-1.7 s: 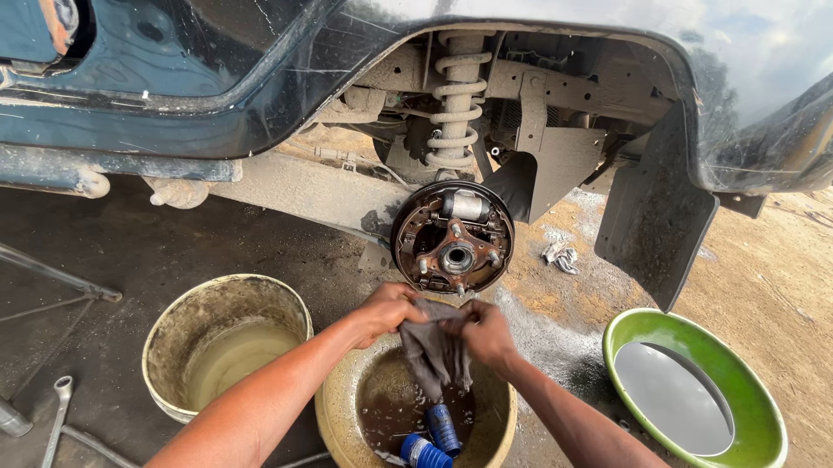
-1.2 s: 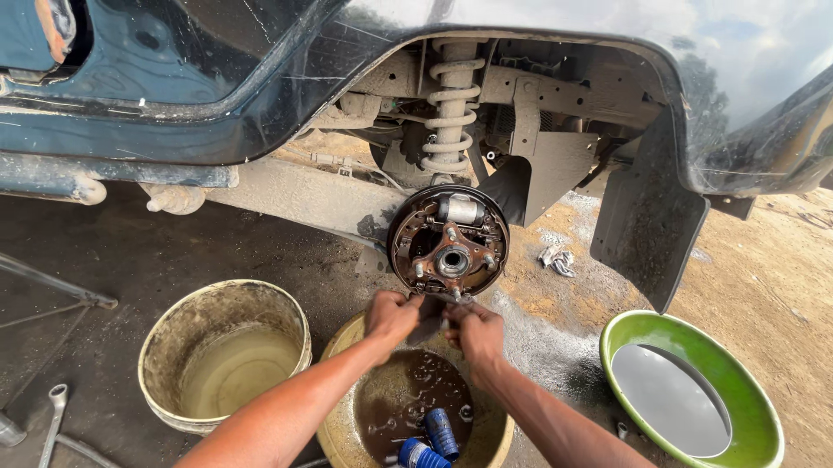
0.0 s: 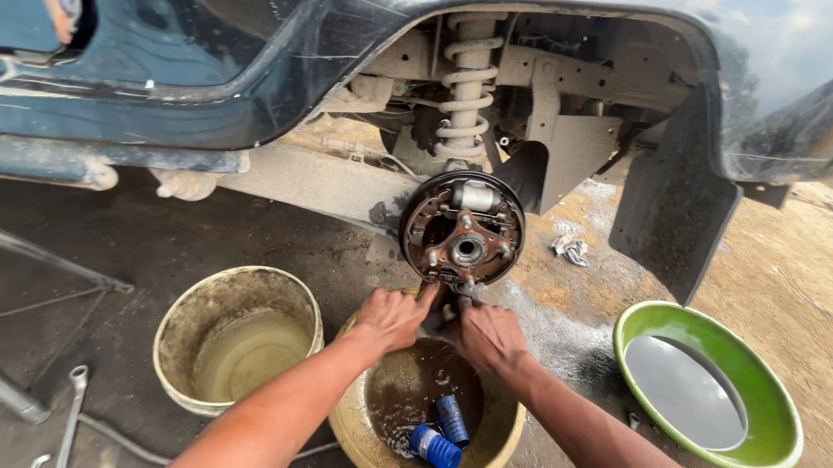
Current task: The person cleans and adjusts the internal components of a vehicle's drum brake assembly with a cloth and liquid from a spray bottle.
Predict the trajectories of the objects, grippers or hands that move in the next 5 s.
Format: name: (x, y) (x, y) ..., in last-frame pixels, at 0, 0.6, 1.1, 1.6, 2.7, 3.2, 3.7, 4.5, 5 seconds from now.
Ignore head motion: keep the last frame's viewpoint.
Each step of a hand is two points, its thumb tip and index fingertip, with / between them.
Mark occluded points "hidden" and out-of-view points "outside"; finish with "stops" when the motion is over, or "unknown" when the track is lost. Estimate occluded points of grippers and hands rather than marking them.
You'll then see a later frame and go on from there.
dark gray cloth: (445, 313) (475, 306) (454, 321) (493, 294) (528, 232) (526, 258) (502, 286) (502, 316) (517, 278)
left hand: (404, 319)/(432, 279) (461, 340)/(454, 283) (422, 322)/(436, 280) (461, 332)/(460, 284) (479, 348)/(477, 308) (383, 303)/(377, 301) (378, 256)/(375, 258) (408, 226)/(394, 238) (410, 223)/(395, 238)
right hand: (468, 327)/(472, 305) (499, 313)/(492, 296) (480, 325)/(482, 308) (512, 282)/(514, 278) (508, 198)/(512, 194) (524, 208)/(520, 199) (521, 228)/(515, 215) (523, 268)/(517, 252) (531, 251)/(534, 233)

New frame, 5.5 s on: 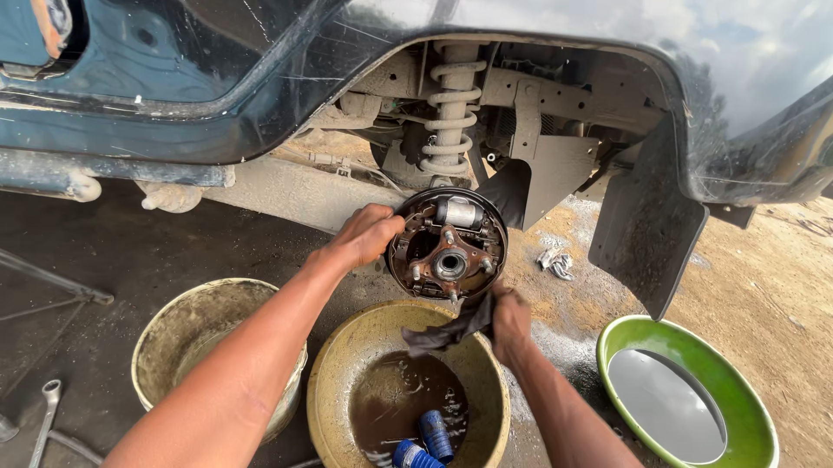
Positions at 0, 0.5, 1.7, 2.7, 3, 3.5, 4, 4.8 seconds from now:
dark gray cloth: (456, 326) (385, 340) (377, 281) (375, 283) (365, 275) (403, 275) (403, 287) (403, 282)
left hand: (400, 227)/(387, 239) (402, 224)/(390, 239) (396, 228)/(397, 224) (397, 223)/(373, 227) (379, 231)/(384, 216) (434, 208)/(444, 197) (409, 228)/(436, 212) (422, 211)/(416, 211)
right hand: (499, 286)/(488, 294) (410, 309)/(401, 308) (524, 282)/(534, 269) (483, 187)/(497, 189) (482, 190)/(495, 192) (482, 188)/(490, 196) (483, 190)/(494, 197) (455, 219)/(441, 210)

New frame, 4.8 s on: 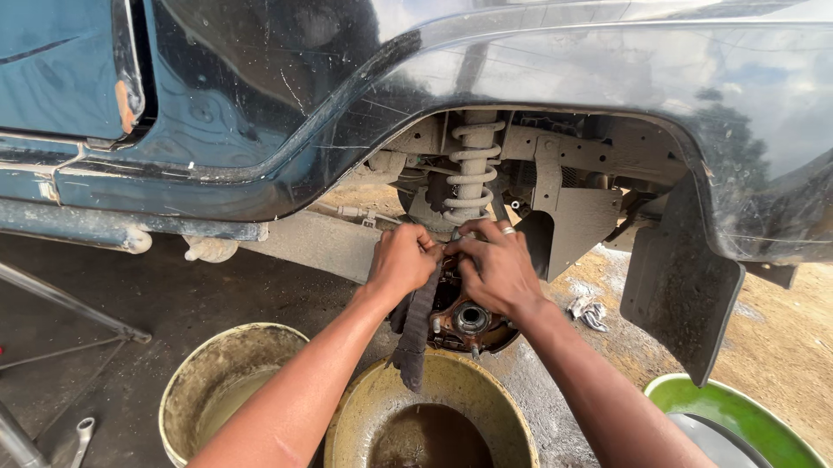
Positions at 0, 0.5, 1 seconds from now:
left hand: (438, 254)/(432, 254) (435, 277)/(441, 264) (423, 279)/(437, 257)
right hand: (469, 264)/(456, 255) (460, 272)/(460, 248) (448, 272)/(465, 258)

